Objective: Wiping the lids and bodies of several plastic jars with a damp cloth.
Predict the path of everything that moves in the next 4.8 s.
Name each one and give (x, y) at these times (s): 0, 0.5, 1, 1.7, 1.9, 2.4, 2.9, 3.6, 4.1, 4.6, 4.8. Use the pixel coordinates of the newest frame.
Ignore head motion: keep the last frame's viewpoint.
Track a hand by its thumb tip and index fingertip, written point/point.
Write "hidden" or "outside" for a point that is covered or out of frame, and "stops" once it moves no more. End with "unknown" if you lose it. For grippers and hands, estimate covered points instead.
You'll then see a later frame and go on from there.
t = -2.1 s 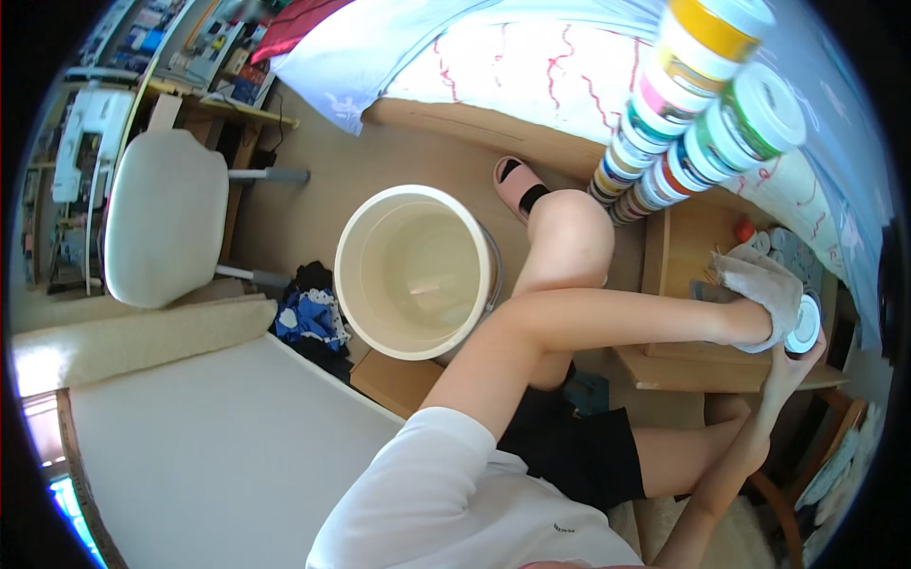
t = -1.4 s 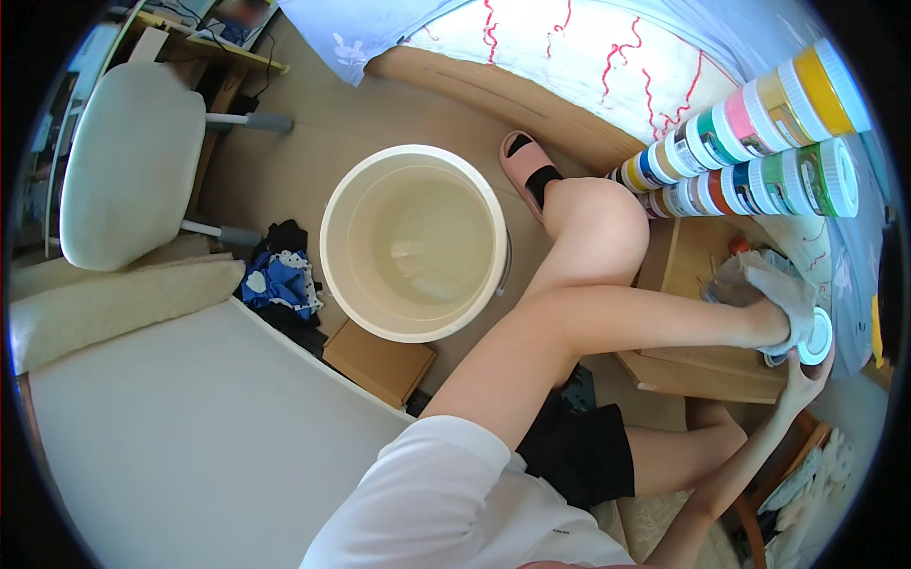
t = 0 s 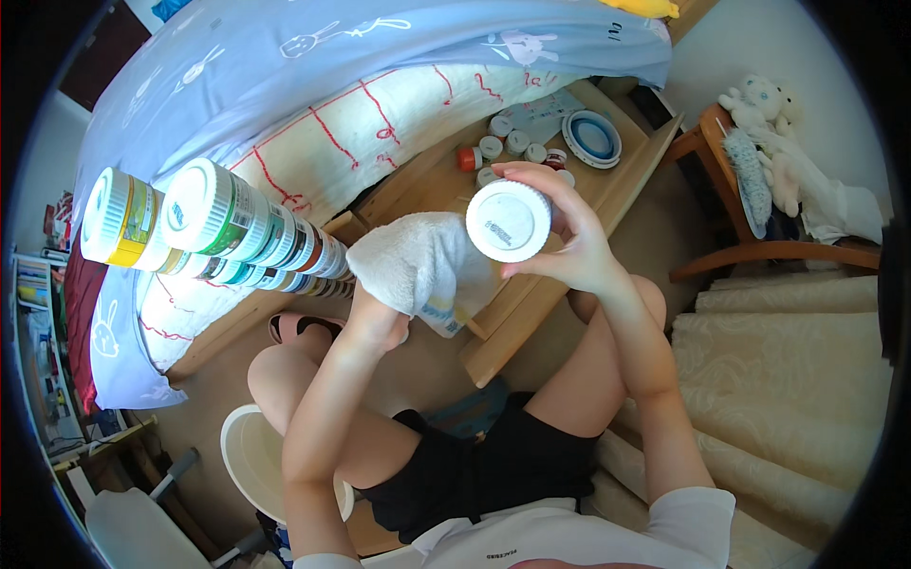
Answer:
white cloth with blue and yellow leaf pattern: (424, 267) (407, 260) (397, 269) (375, 235) (393, 257) (410, 272) (399, 280) (391, 266) (391, 247) (401, 266) (399, 262)
blue paint jar with white lid: (508, 220) (479, 233) (477, 253) (485, 281) (492, 271) (491, 238) (490, 262) (499, 271) (493, 244) (485, 233) (503, 221)
left hand: (423, 247)/(428, 221) (449, 262)/(437, 223) (440, 268)/(430, 232) (371, 244)/(377, 209) (390, 238)/(397, 202) (455, 265)/(450, 217) (453, 266)/(445, 240) (402, 255)/(417, 226) (397, 247)/(391, 209) (418, 281)/(402, 236) (402, 271)/(383, 232)
right hand: (507, 280)/(509, 173) (474, 276)/(475, 194) (469, 294)/(470, 219) (498, 335)/(479, 237) (506, 329)/(489, 217) (497, 303)/(503, 186) (497, 306)/(501, 217) (534, 229)/(472, 239) (539, 271)/(482, 191) (543, 235)/(476, 196) (555, 231)/(488, 191)

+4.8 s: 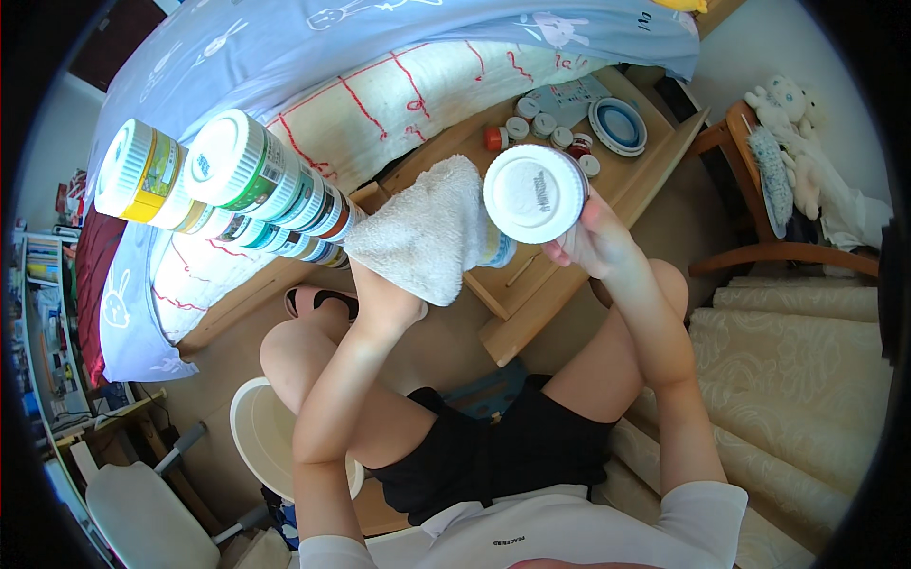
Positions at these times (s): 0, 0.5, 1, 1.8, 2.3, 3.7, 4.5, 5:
white cloth with blue and yellow leaf pattern: (427, 230) (441, 251) (438, 252) (425, 248) (441, 236) (463, 251) (465, 257) (427, 241)
blue paint jar with white lid: (535, 193) (536, 212) (529, 231) (516, 249) (540, 207) (534, 225) (531, 241) (547, 219)
left hand: (430, 240)/(412, 201) (466, 247)/(455, 210) (485, 259)/(471, 217) (460, 253)/(451, 224) (439, 222)/(447, 191) (502, 256)/(490, 221) (492, 266)/(492, 236) (451, 253)/(428, 213)
right hand: (588, 204)/(519, 164) (594, 218)/(515, 160) (550, 256)/(520, 170) (523, 209)/(490, 226) (579, 157)/(508, 187) (545, 199)/(512, 187) (514, 218)/(504, 220) (570, 160)/(513, 191)

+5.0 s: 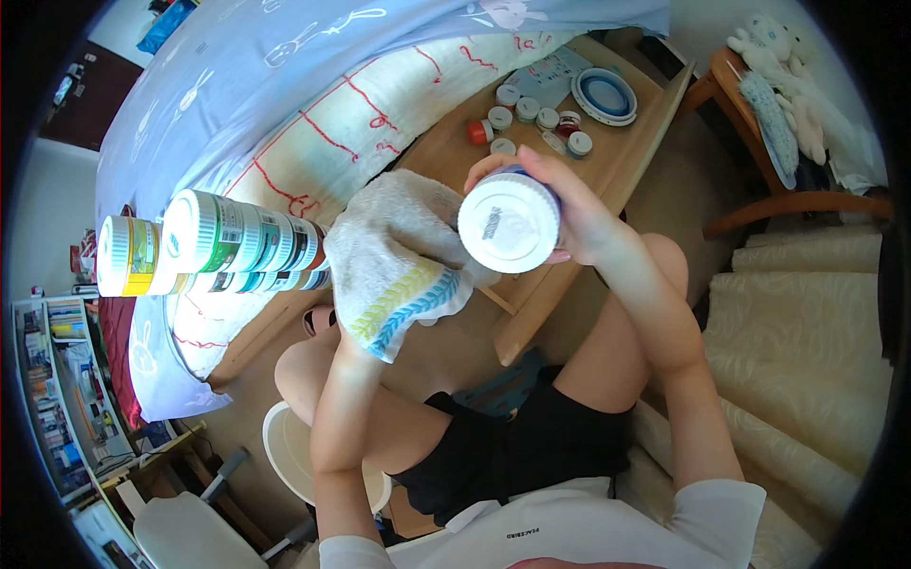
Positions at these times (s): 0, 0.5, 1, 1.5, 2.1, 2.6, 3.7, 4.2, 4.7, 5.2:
white cloth with blue and yellow leaf pattern: (400, 259) (413, 272) (419, 271) (412, 267) (415, 265) (420, 268) (440, 286) (446, 289) (455, 280) (450, 276)
blue paint jar with white lid: (510, 219) (500, 204) (489, 212) (479, 229) (482, 235) (521, 204) (489, 258) (497, 269) (502, 254) (500, 251)
left hand: (425, 266)/(397, 231) (458, 257)/(447, 250) (449, 255)/(446, 220) (447, 252)/(428, 206) (441, 250)/(417, 205) (422, 267)/(411, 214) (476, 313)/(444, 246) (485, 317)/(459, 247) (488, 313)/(465, 242) (475, 284)/(455, 237)
right hand: (522, 153)/(472, 196) (552, 177)/(468, 159) (526, 195)/(465, 162) (502, 226)/(455, 180) (519, 206)/(455, 181) (577, 171)/(478, 157) (494, 264)/(454, 221) (505, 257)/(464, 227) (517, 233)/(467, 218) (509, 220)/(460, 219)

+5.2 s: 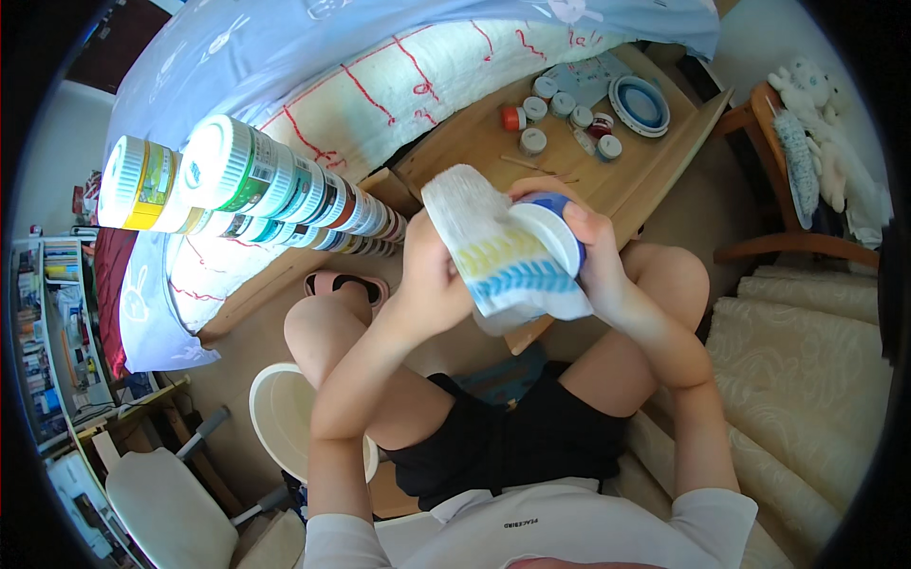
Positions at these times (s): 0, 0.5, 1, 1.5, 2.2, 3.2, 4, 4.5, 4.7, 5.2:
white cloth with blue and yellow leaf pattern: (495, 252) (436, 212) (493, 226) (480, 244) (500, 236) (510, 233) (506, 241) (507, 235) (498, 215) (502, 217)
blue paint jar with white lid: (548, 235) (575, 211) (562, 192) (557, 201) (573, 186) (557, 185) (564, 192) (563, 175) (558, 181) (559, 170)
left hand: (520, 265)/(509, 212) (425, 232)/(440, 177) (547, 259)/(540, 184) (526, 282)/(524, 211) (537, 278)/(548, 230) (544, 300)/(555, 258) (538, 293)/(547, 257) (544, 293)/(553, 259) (541, 284)/(542, 248) (540, 276)/(546, 237)
right hand: (566, 204)/(509, 196) (627, 161)/(534, 159) (614, 158)/(537, 146) (574, 219)/(564, 146) (619, 165)/(568, 136) (591, 162)/(547, 140) (592, 174)/(563, 141) (609, 155)/(564, 124) (596, 164)/(556, 129) (597, 149)/(555, 125)

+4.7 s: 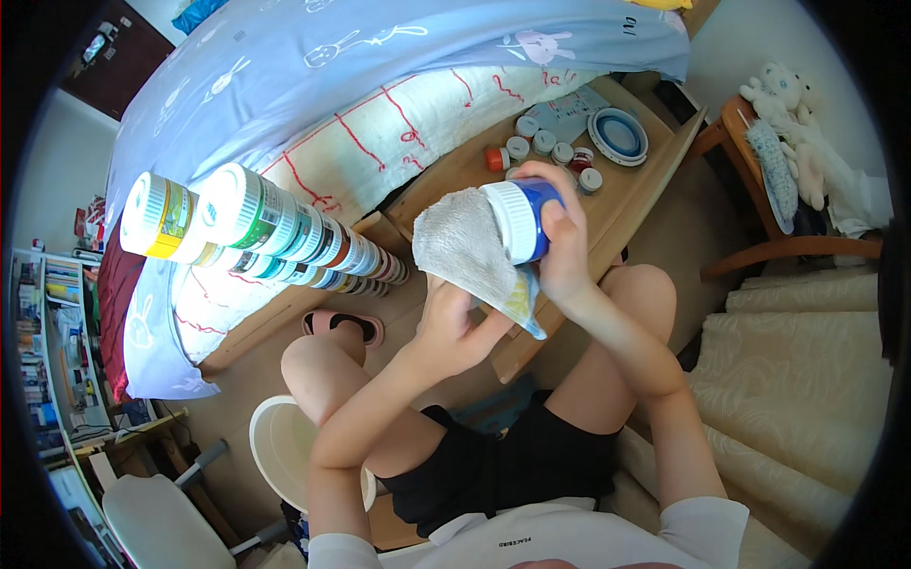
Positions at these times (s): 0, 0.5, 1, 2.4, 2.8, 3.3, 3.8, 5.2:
white cloth with blue and yellow leaf pattern: (473, 253) (477, 255) (490, 259) (404, 265) (414, 275) (420, 262) (376, 244) (493, 264)
blue paint jar with white lid: (522, 219) (525, 208) (538, 215) (534, 195) (495, 219) (472, 248) (476, 247) (161, 217)
left hand: (515, 313)/(513, 280) (515, 306)/(518, 270) (528, 319)/(532, 282) (448, 283)/(428, 225) (429, 271)/(430, 243) (446, 277)/(415, 230) (357, 243)/(367, 209) (487, 238)/(514, 231)
right hand: (554, 201)/(520, 171) (557, 187)/(522, 167) (569, 181)/(521, 177) (582, 165)/(518, 172) (530, 197)/(506, 202) (464, 261)/(488, 228) (499, 236)/(495, 223) (208, 216)/(219, 125)

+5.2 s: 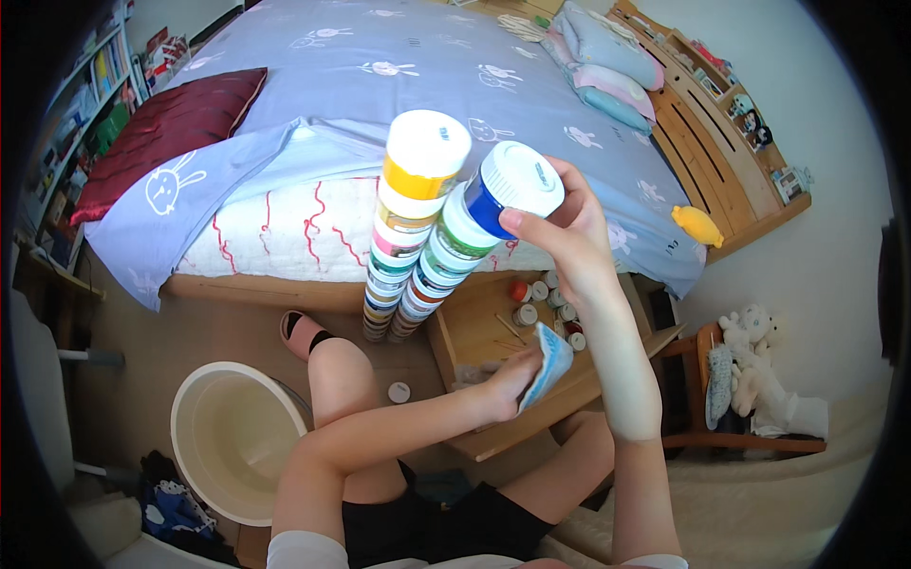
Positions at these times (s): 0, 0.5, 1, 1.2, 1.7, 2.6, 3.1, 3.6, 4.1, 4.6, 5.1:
white cloth with blue and yellow leaf pattern: (538, 367) (544, 370) (542, 370) (536, 372) (532, 359) (502, 389) (484, 384) (494, 361) (461, 339) (488, 362) (496, 358)
paint jar with white lid and dark label: (525, 316) (525, 316) (525, 316) (525, 316) (525, 316) (525, 316) (512, 317) (534, 310) (587, 318) (577, 338) (576, 339)
left hand: (548, 348)/(562, 352) (562, 352)/(570, 364) (556, 353)/(564, 366) (556, 354)/(565, 363) (551, 335)/(572, 344) (529, 408)/(540, 392) (524, 374)/(524, 360) (540, 353)/(534, 346) (492, 331)/(491, 323) (533, 371)/(537, 342) (539, 363)/(545, 338)
right hand: (506, 218)/(528, 165) (490, 222)/(524, 168) (483, 224)/(523, 161) (490, 233)/(542, 155) (575, 313)/(549, 297) (528, 330)/(546, 314) (503, 319)/(531, 314) (518, 318)/(548, 297) (561, 344)/(588, 292) (545, 368)/(584, 314) (541, 370)/(582, 317)

